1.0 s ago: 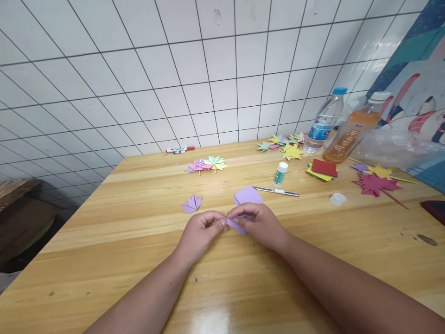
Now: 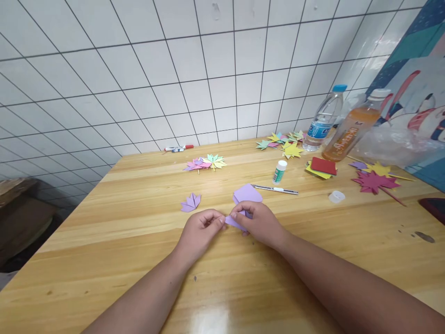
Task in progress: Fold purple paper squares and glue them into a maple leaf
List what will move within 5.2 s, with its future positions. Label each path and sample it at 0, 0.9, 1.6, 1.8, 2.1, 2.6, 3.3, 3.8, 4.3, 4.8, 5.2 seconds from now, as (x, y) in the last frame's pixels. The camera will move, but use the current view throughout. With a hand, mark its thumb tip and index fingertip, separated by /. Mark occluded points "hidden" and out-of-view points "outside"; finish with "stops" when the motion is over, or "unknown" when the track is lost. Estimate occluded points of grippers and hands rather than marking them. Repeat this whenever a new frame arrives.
folded purple paper piece: (236, 223) (236, 221) (235, 222) (236, 218) (237, 212) (239, 206) (238, 214) (230, 215) (233, 225) stops
left hand: (226, 218)/(226, 225) (229, 221)/(229, 224) (227, 219)/(226, 224) (226, 218)/(225, 222) (226, 217)/(227, 222) (222, 213)/(221, 224) (231, 223)/(228, 225) (231, 220)/(229, 217) (229, 220)/(227, 217) (227, 221)/(228, 216) (221, 220)/(226, 211)
right hand: (232, 214)/(233, 219) (232, 218)/(231, 219) (235, 212)/(230, 219) (238, 205)/(229, 209) (235, 213)/(232, 202) (240, 205)/(239, 194) (235, 218)/(230, 200) (232, 214)/(236, 213) (234, 216)/(235, 215) stops

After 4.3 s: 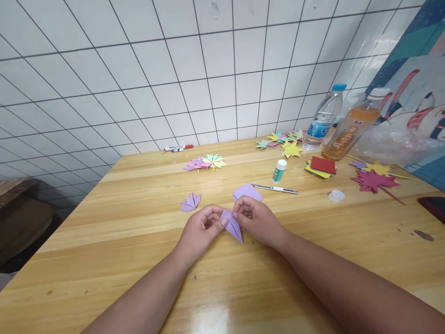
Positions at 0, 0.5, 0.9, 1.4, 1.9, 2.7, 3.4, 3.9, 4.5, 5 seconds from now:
folded purple paper piece: (233, 225) (233, 226) (232, 225) (232, 225) (234, 226) (228, 215) (229, 212) (229, 219) (226, 232) (228, 226)
left hand: (229, 219)/(227, 216) (227, 220)/(228, 216) (221, 219)/(226, 211) (227, 218)/(226, 227) (229, 220)/(230, 224) (224, 212)/(224, 218) (229, 219)/(224, 200) (225, 220)/(224, 201) (227, 230)/(229, 206) (222, 220)/(224, 204)
right hand: (233, 215)/(235, 214) (234, 214)/(234, 214) (235, 214)/(233, 217) (237, 211)/(230, 206) (232, 217)/(234, 222) (231, 224)/(227, 199) (237, 217)/(228, 198) (236, 218)/(226, 209) (234, 227)/(231, 226) (237, 216)/(226, 219)

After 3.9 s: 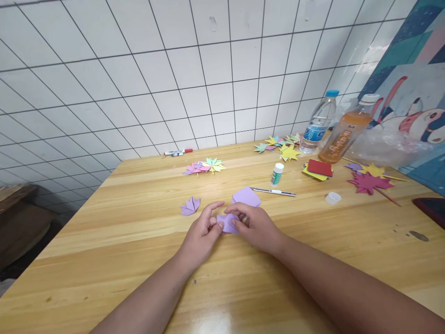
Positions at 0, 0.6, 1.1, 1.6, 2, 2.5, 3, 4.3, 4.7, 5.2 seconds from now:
folded purple paper piece: (228, 223) (225, 235) (227, 229) (228, 224) (228, 225) (224, 221) (227, 222) (229, 231) (231, 231) (233, 230)
left hand: (224, 223)/(223, 205) (227, 233)/(228, 210) (221, 223)/(223, 207) (226, 218)/(224, 214) (228, 219)/(225, 216) (224, 215)/(221, 220) (228, 223)/(226, 225) (228, 221)/(227, 231) (227, 223)/(229, 231) (227, 225)/(229, 231)
right hand: (235, 221)/(225, 212) (233, 230)/(230, 229) (236, 219)/(226, 222) (243, 228)/(229, 207) (229, 223)/(233, 225) (227, 229)/(232, 230) (230, 222)/(229, 222) (235, 226)/(226, 230) (230, 222)/(233, 229) (232, 219)/(235, 229)

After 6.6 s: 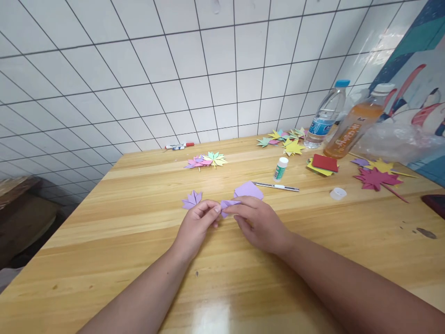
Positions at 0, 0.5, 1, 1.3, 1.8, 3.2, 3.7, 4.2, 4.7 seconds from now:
folded purple paper piece: (228, 207) (230, 214) (232, 219) (233, 219) (225, 208) (230, 204) stops
left hand: (221, 208)/(221, 211) (229, 213)/(229, 217) (230, 219)/(230, 225) (231, 221)/(228, 230) (225, 209)/(224, 218) (228, 214)/(231, 221) (233, 218)/(235, 221) (231, 215)/(233, 218) (231, 217)/(228, 224)
right hand: (238, 217)/(223, 213) (246, 211)/(228, 215) (234, 208)/(235, 216) (238, 202)/(237, 214) (234, 218)/(225, 219) (231, 211)/(233, 212) (232, 212)/(237, 214) (233, 211)/(238, 199) (230, 214)/(235, 198)

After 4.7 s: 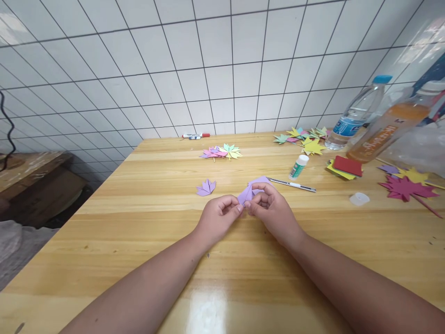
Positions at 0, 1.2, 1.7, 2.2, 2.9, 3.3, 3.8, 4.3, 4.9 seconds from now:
folded purple paper piece: (245, 195) (244, 197) (245, 203) (248, 203) (242, 202) (237, 196) stops
left hand: (246, 206)/(241, 213) (243, 206)/(242, 213) (241, 205)/(242, 206) (240, 206)/(243, 209) (243, 205)/(242, 204) (241, 200)/(238, 197) (245, 205)/(241, 197) (244, 206)/(240, 201) (248, 209)/(245, 203)
right hand: (245, 204)/(250, 189) (245, 204)/(245, 206) (246, 202)/(246, 208) (245, 205)/(247, 208) (248, 203)/(246, 195) (252, 204)/(243, 203) (250, 202)/(246, 204) (247, 203)/(245, 201) (245, 206)/(241, 202)

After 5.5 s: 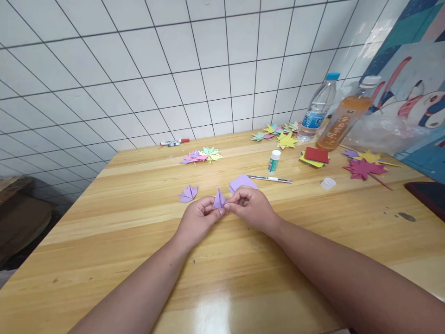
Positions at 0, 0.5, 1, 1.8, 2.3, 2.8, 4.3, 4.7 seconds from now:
right hand: (226, 206)/(230, 206) (226, 206)/(226, 207) (226, 205)/(228, 207) (226, 205)/(226, 202) (227, 203)/(227, 204) (228, 209)/(229, 208) (229, 200)/(234, 207) (229, 208)/(222, 197)

